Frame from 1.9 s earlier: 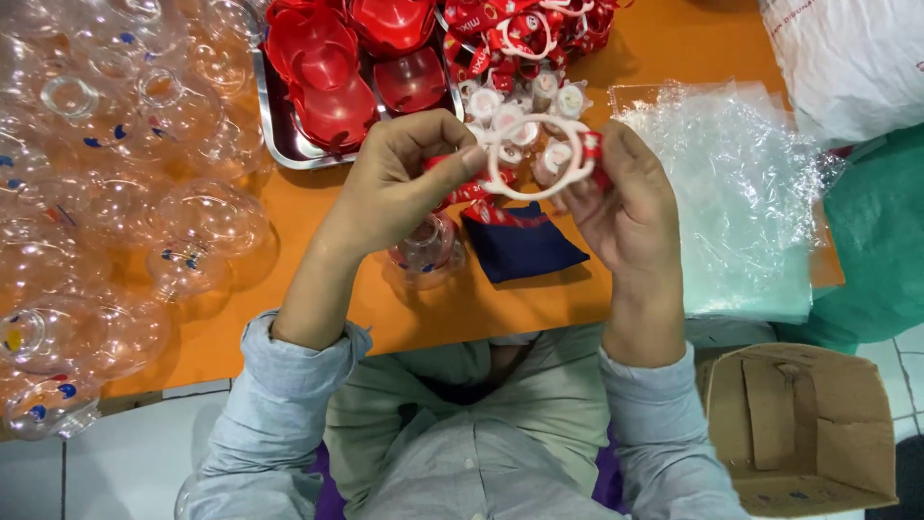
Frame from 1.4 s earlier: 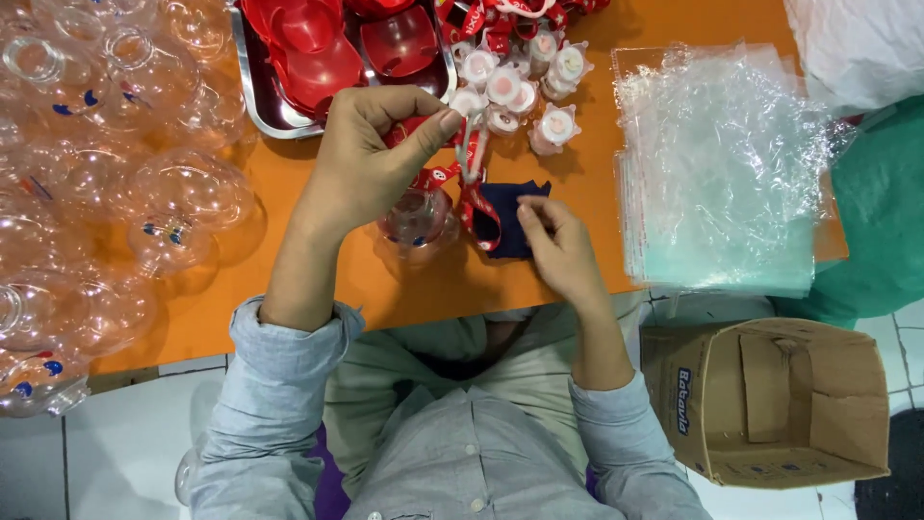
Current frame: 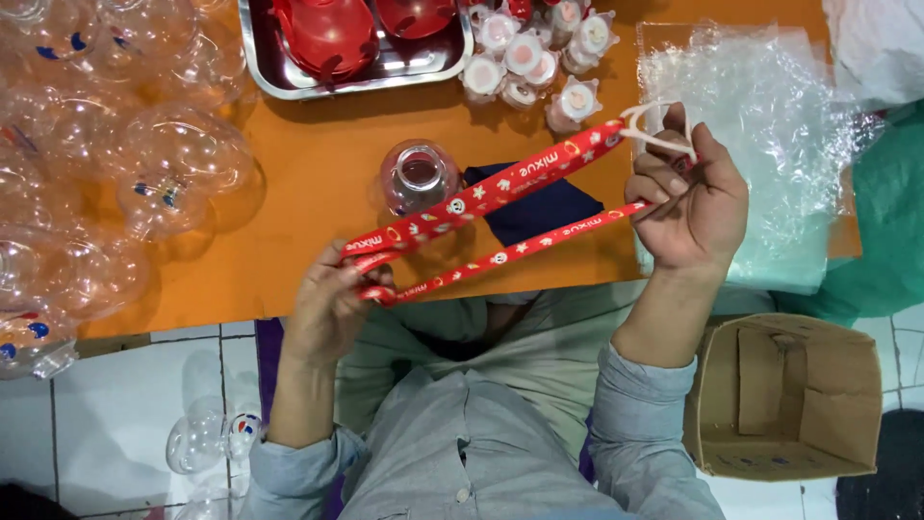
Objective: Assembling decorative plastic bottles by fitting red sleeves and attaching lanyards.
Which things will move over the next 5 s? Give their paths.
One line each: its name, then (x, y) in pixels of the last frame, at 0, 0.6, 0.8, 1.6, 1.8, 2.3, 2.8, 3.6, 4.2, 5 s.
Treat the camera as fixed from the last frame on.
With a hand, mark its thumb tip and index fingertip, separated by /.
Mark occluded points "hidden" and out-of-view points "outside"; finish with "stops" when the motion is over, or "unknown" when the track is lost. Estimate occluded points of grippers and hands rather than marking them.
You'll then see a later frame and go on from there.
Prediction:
red lanyard with white ring: (505, 202) (492, 206) (479, 207) (450, 209) (443, 225) (418, 182) (387, 175) (395, 226) (436, 201) (461, 170)
left hand: (355, 269)/(360, 252) (383, 250)/(347, 212) (432, 226)/(363, 153) (382, 216)/(359, 175) (448, 250)/(389, 175) (299, 169)/(309, 190) (188, 170)/(181, 141) (275, 219)/(254, 180) (358, 207)/(369, 168) (363, 225)/(359, 207)
right hand: (699, 133)/(676, 108) (604, 126)/(571, 118) (551, 137)/(521, 127) (501, 136)/(474, 132) (475, 170)/(450, 176) (561, 141)/(561, 160) (562, 144)/(571, 166) (517, 226)/(515, 219) (510, 147)/(483, 121) (616, 78)/(594, 71)

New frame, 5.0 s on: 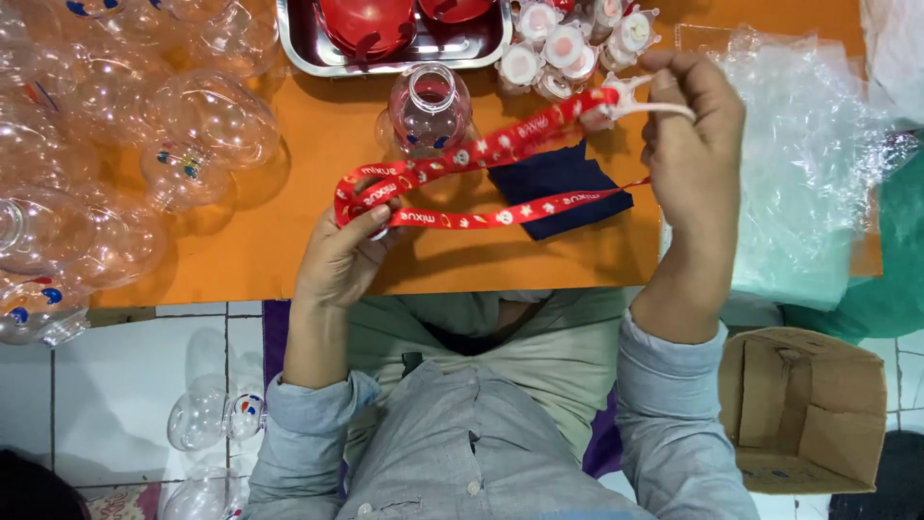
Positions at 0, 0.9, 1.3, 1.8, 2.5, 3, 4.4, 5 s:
red lanyard with white ring: (491, 162) (582, 178) (566, 166) (509, 154) (503, 201) (459, 149) (458, 209) (446, 220)
left hand: (384, 212)/(381, 194) (412, 246)/(406, 181) (390, 216)/(384, 191) (327, 204)/(332, 175) (485, 249)/(449, 156) (277, 81)/(310, 84) (379, 157)/(417, 171) (402, 202)/(432, 162)
right hand: (660, 77)/(638, 68) (789, 82)/(756, 62) (782, 83)/(742, 60) (713, 83)/(690, 79) (556, 153)/(552, 126) (645, 143)/(618, 94) (566, 203)/(579, 152) (495, 191)/(481, 208)

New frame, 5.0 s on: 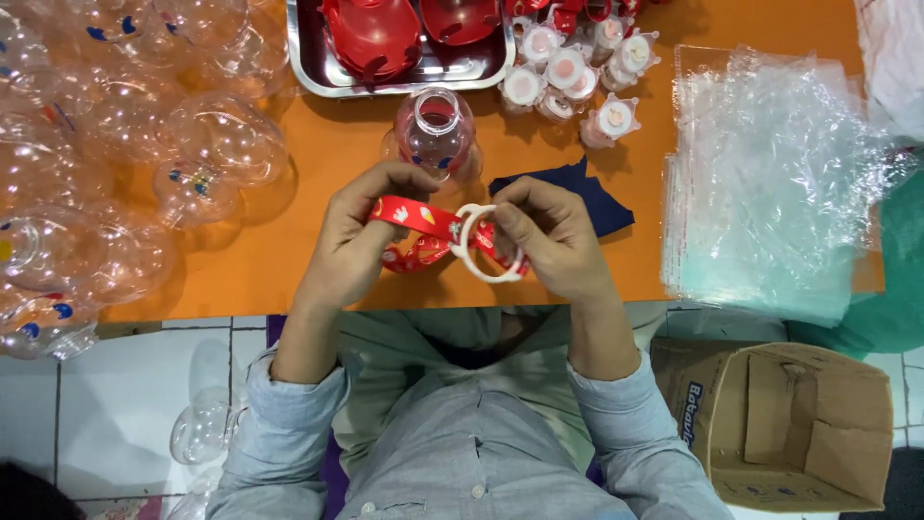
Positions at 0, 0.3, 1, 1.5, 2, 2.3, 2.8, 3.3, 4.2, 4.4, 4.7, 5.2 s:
red lanyard with white ring: (450, 235) (468, 236) (476, 241) (547, 188) (570, 178) (576, 170) (538, 215) (481, 213) (458, 242) (457, 237) stops
left hand: (407, 218)/(437, 179) (455, 243)/(456, 198) (440, 214)/(456, 228) (347, 220)/(343, 188) (365, 240)/(355, 217) (384, 251)/(379, 225) (469, 185)/(481, 117) (474, 170)/(473, 167) (432, 142)/(413, 155) (426, 134)/(417, 144) (421, 110)/(414, 119) (404, 80)/(404, 95)
right hand: (499, 208)/(486, 224) (517, 195)/(503, 212) (527, 195)/(511, 214) (788, 109)/(764, 133) (817, 85)/(779, 93) (793, 75)/(748, 83) (576, 133)/(541, 137) (536, 159)/(524, 162) (465, 122)/(466, 128) (465, 122)/(468, 131) (460, 101)/(472, 111) (451, 83)/(460, 109)

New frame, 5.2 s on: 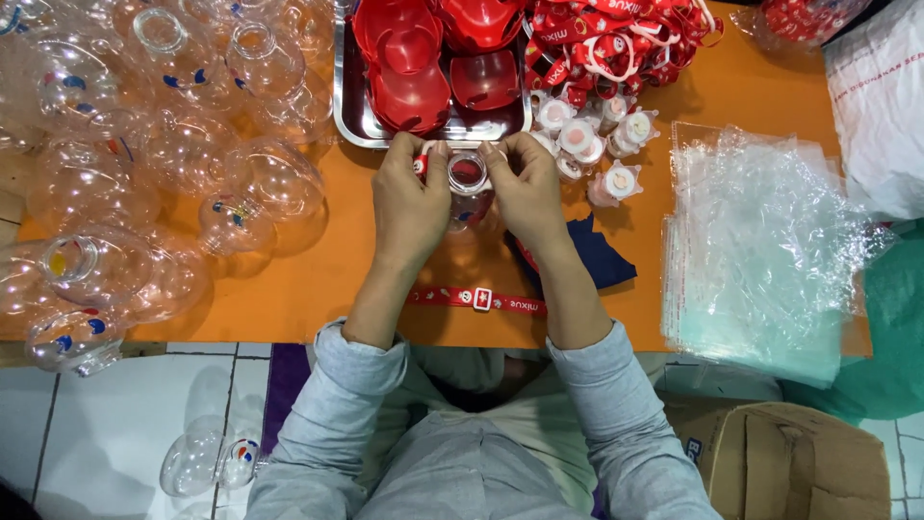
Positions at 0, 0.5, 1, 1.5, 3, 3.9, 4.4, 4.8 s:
clear plastic bottle with red sleeve: (466, 191) (466, 191) (466, 191) (472, 198) (476, 173) (468, 188) (458, 187) (465, 193)
left hand: (440, 144)/(437, 156) (424, 167)/(422, 183) (422, 183)/(420, 193) (426, 191)/(416, 194) (424, 170)/(422, 191) (496, 251)/(457, 150) (485, 241)/(455, 164) (488, 241)/(463, 165)
right hand: (480, 148)/(486, 170) (483, 165)/(487, 188) (490, 178)/(493, 189) (498, 185)/(496, 173) (442, 231)/(454, 151) (498, 197)/(494, 205) (488, 223)/(493, 240) (500, 209)/(503, 223)

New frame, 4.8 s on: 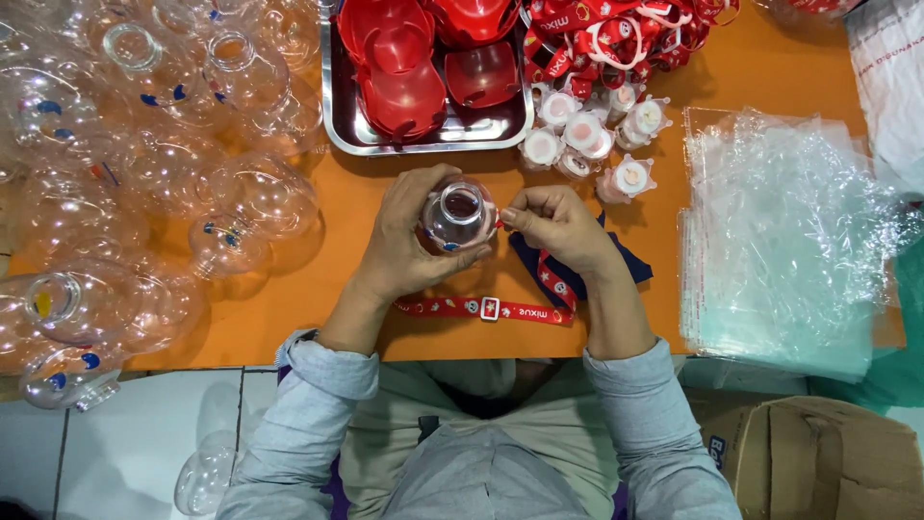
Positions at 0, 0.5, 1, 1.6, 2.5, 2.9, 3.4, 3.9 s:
red lanyard with white ring: (488, 292) (488, 294) (478, 295) (471, 295) (443, 277) stops
clear plastic bottle with red sleeve: (458, 217) (459, 220) (468, 220) (469, 214) (481, 201) stops
left hand: (490, 251)/(458, 172) (468, 254)/(439, 183) (426, 209)/(422, 217) (427, 211)/(424, 223) (403, 211)/(404, 203) (379, 212)/(374, 198) (408, 213)/(407, 202) (361, 188)/(373, 170)
right hand: (501, 214)/(505, 229) (497, 213)/(498, 229) (448, 277)/(475, 178) (447, 250)/(481, 188) (450, 240)/(497, 177) (460, 238)/(509, 176) stops

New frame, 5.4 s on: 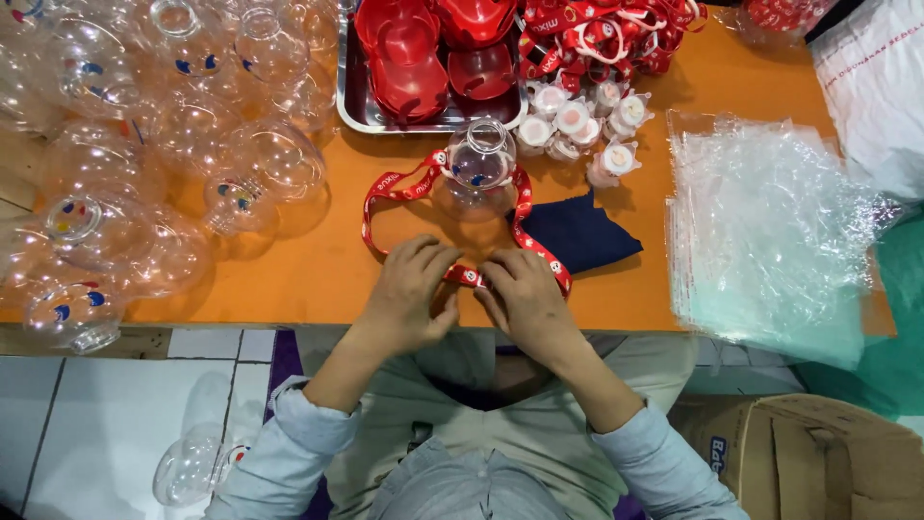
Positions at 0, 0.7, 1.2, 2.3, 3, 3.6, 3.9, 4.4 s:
red lanyard with white ring: (462, 253) (465, 255) (484, 262) (470, 267) (471, 264) (469, 251) (472, 275) (469, 270)
left hand: (450, 298)/(463, 254) (370, 275)/(388, 273) (341, 274)/(359, 268) (423, 240)/(395, 191) (457, 309)/(467, 269) (486, 292)/(497, 266) (425, 190)/(426, 171) (448, 173)/(434, 180)
right hand: (471, 288)/(478, 271) (559, 263)/(538, 252) (626, 255)/(603, 257) (470, 312)/(470, 268) (481, 285)/(485, 282) (496, 285)/(491, 254) (516, 232)/(516, 211) (514, 168)/(512, 181)

